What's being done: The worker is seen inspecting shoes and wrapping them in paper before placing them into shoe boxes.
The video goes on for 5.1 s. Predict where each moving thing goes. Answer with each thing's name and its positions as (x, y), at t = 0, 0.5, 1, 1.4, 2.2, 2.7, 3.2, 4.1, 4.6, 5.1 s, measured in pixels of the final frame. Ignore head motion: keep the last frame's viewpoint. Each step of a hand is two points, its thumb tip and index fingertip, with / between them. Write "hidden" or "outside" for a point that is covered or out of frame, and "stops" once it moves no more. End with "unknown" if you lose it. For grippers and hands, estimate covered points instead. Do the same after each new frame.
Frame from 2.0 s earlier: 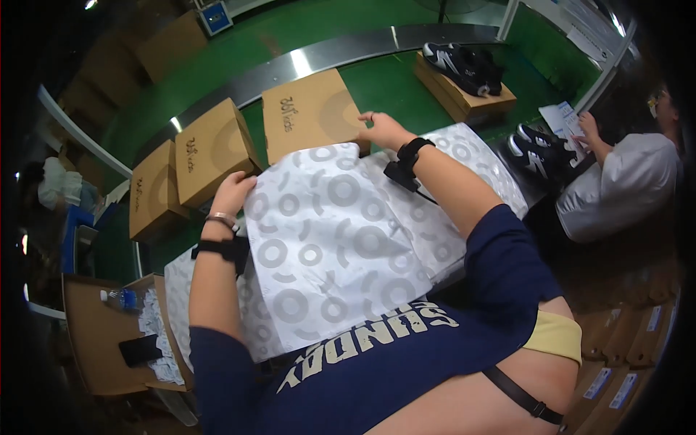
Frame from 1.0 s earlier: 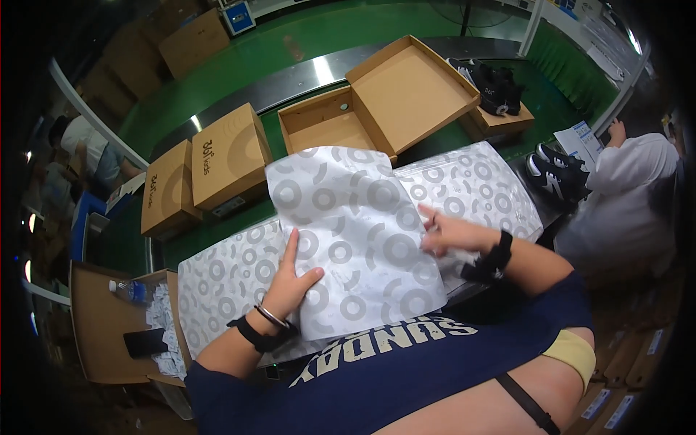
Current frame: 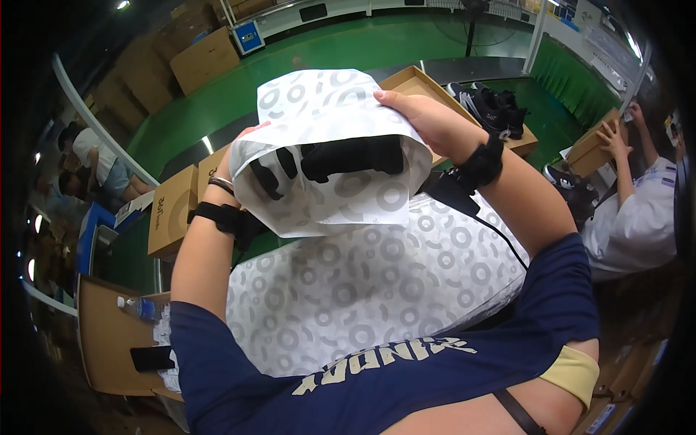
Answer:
brown cardboard shoe box: (419, 89) (419, 89) (311, 171) (314, 171) (312, 171) (324, 172) (297, 160) (287, 188) stops
brown cardboard shoe box: (518, 144) (518, 144) (518, 144) (518, 144) (518, 144) (475, 142) (397, 149) stops
pair of shoes wrapped in patterned paper: (329, 152) (324, 164) (301, 164) (301, 164) hidden hidden hidden hidden hidden hidden
black and silver sneaker: (478, 109) (478, 109) (478, 109) (478, 109) (478, 109) (478, 109) (385, 118) (323, 292) (321, 299) (323, 293)
white patterned wrapping paper sheet: (370, 283) (370, 283) (370, 283) (370, 283) (370, 283) (370, 283) (370, 283) (370, 283) (310, 306) (291, 314)
left hand: (262, 125)/(273, 127) (300, 195)/(305, 180) (159, 325)/(159, 328) (172, 343)/(174, 344) (276, 178)/(285, 186) (297, 231)/(285, 190) (283, 207)/(270, 190) (280, 284)/(294, 273) (225, 354)/(205, 354) (213, 336)/(199, 320)
right hand: (376, 97)/(368, 116) (353, 198)/(344, 178) (347, 198)/(350, 190) (356, 215)/(348, 194) (361, 208)/(348, 174) (464, 148)/(486, 160) (382, 142)/(391, 118) (319, 224)/(317, 210) (319, 251)/(320, 241) (310, 245)/(318, 208)

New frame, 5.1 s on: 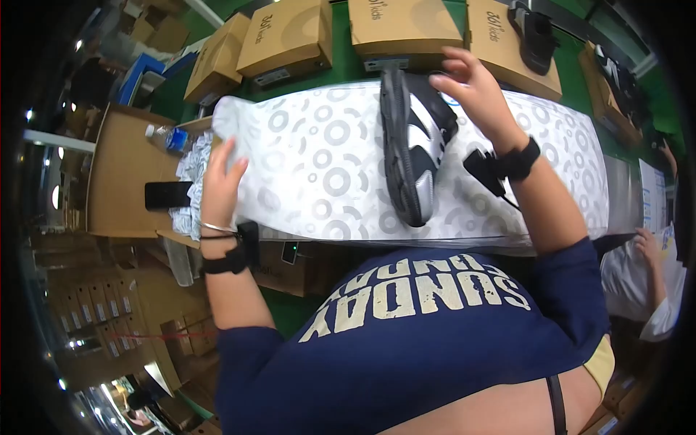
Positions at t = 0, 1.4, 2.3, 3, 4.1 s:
brown cardboard shoe box: (511, 52) (511, 52) (511, 52) (511, 52) (480, 26)
black and silver sneaker: (534, 37) (534, 91) (479, 170) hidden hidden
white patterned wrapping paper sheet: (353, 163) (432, 149) (458, 151) (419, 159) (444, 138)
left hand: (250, 164)/(239, 142) (505, 193)/(515, 165) (396, 138)/(397, 105) (337, 46)/(409, 60) (419, 144)/(384, 94)
right hand: (428, 77)/(440, 50) (572, 103)/(560, 93) (581, 198)/(581, 198) (555, 229)/(566, 217) (487, 58)/(471, 36)

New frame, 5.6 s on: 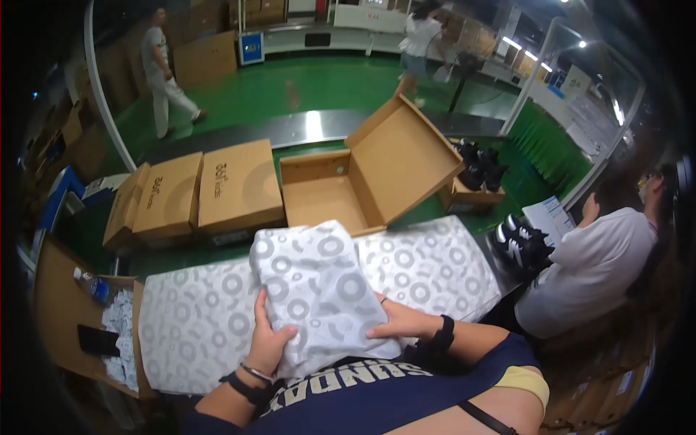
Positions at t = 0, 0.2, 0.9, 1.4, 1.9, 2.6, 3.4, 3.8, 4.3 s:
brown cardboard shoe box: (337, 194) (337, 194) (339, 198) (331, 200) (329, 199) (318, 180) (298, 181) stops
brown cardboard shoe box: (473, 194) (473, 194) (473, 194) (473, 194) (473, 194) (473, 194) (473, 194) (473, 194) (440, 184)
white patterned wrapping paper sheet: (318, 296) (322, 259) (328, 193) (321, 192) (321, 192) hidden hidden hidden hidden
left hand: (294, 329)/(268, 290) (288, 279)/(270, 240) (223, 237)/(225, 227) (117, 335)/(116, 335) (216, 193)/(220, 195) (278, 194)/(276, 195) (148, 219)/(136, 214) (197, 216)/(192, 197) (271, 274)/(274, 253)
right hand: (370, 332)/(359, 288) (366, 294)/(360, 251) (344, 246)/(339, 227) (339, 242)/(337, 226) (370, 228)/(376, 226) (354, 216)/(359, 197) (414, 338)/(427, 318) (431, 280)/(440, 268) (448, 194)/(459, 215)

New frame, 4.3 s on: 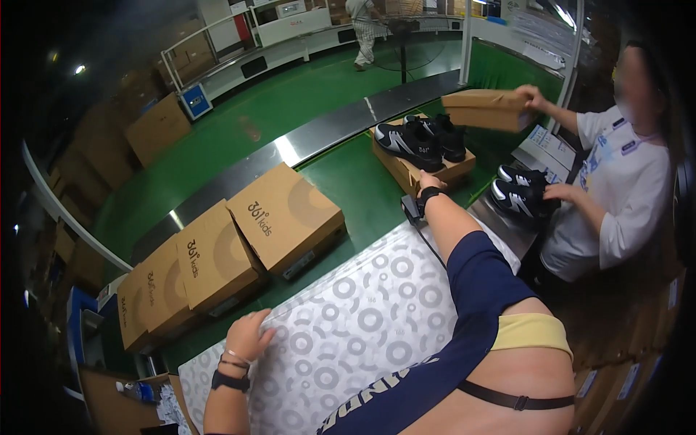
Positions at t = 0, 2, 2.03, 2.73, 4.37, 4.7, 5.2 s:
brown cardboard shoe box: (424, 165) (327, 239) stops
black and silver sneaker: (408, 145) (300, 363) (302, 364) (317, 346) hidden hidden hidden
black and silver sneaker: (439, 136) (439, 136) (439, 136) (439, 136) (346, 224) (379, 282) (363, 344)
white patterned wrapping paper sheet: (353, 326) (353, 326) (353, 326) (280, 373) (358, 333) (348, 342) (350, 345)
left hand: (282, 325)/(278, 305) (283, 358)/(266, 335) (287, 360)/(270, 342) (233, 412)/(215, 415) (401, 321)/(396, 278) (408, 337)/(403, 316) (321, 377)/(316, 351)
right hand: (437, 171)/(457, 187) (273, 318)/(256, 293) (275, 321)/(262, 302) (304, 298)/(292, 290) (362, 222)/(356, 198) (394, 271)/(389, 253) (457, 286)/(460, 275)

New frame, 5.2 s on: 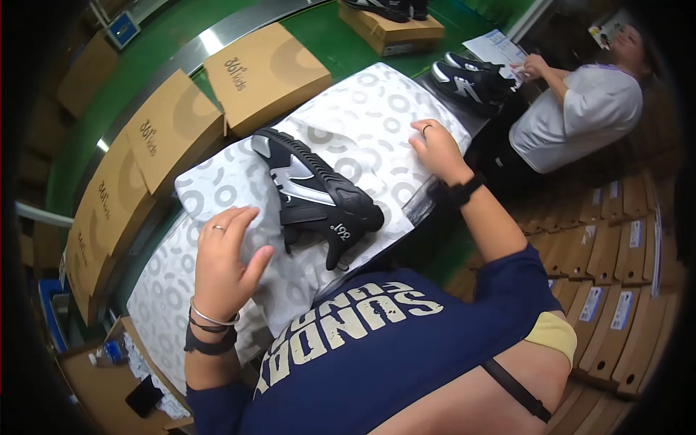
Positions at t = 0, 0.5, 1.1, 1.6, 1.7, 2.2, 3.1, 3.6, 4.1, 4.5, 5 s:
white patterned wrapping paper sheet: (299, 217) (304, 207) (356, 145) (326, 181) (322, 203) (308, 201) (296, 184) (302, 208) (308, 193) (322, 193) (322, 193)
white patterned wrapping paper sheet: hidden hidden (377, 118) (355, 184) (352, 201) (330, 187) (307, 161) (319, 197) (394, 123) (409, 141) (416, 141)
left hand: (272, 255)/(259, 218) (268, 245)/(253, 213) (194, 197)/(214, 176) (247, 162)/(243, 139) (241, 143)/(235, 131) (249, 222)/(222, 201) (222, 214)/(229, 219) (260, 179)/(224, 151) (230, 190)/(225, 169) (393, 112)/(389, 85) (404, 111)/(386, 95)
right hand: (411, 142)/(413, 131) (422, 132)/(421, 125) (401, 258)/(415, 226) (308, 132)/(283, 95) (291, 158)/(259, 135) (311, 124)/(295, 108) (276, 75)/(280, 75) (275, 201)/(288, 179) (439, 100)/(432, 106) (426, 113)/(423, 118) (400, 89)/(400, 82)

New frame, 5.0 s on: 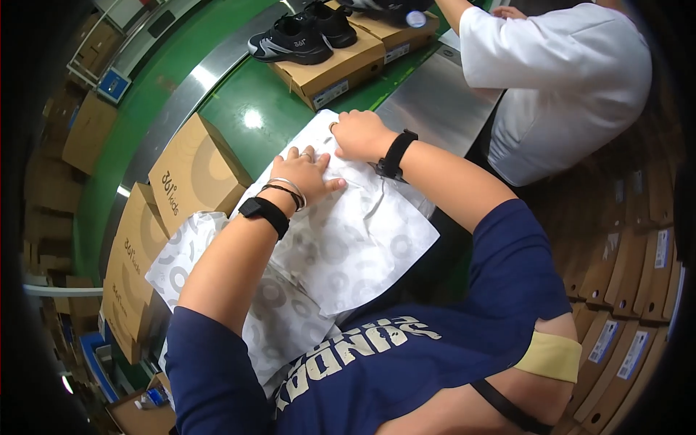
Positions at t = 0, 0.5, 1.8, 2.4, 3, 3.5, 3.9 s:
brown cardboard shoe box: (196, 174) (196, 174) (175, 187) (168, 188) (167, 214) stops
white patterned wrapping paper sheet: (256, 304) (256, 304) (259, 281) (255, 271) (246, 289) (175, 188) (178, 196)
white patterned wrapping paper sheet: (348, 234) (348, 219) (285, 268) stops
left hand: (342, 180)/(325, 156) (343, 161)/(315, 128) (219, 330)/(188, 295) (144, 236)/(168, 223) (234, 345)/(198, 311) (159, 216)/(156, 205) (132, 327)/(125, 340)
right hand: (340, 144)/(340, 132) (343, 137)/(339, 132) (227, 182)/(223, 175) (205, 164)/(217, 126) (281, 313)/(267, 254) (196, 192)/(195, 169) (308, 256)/(273, 205)

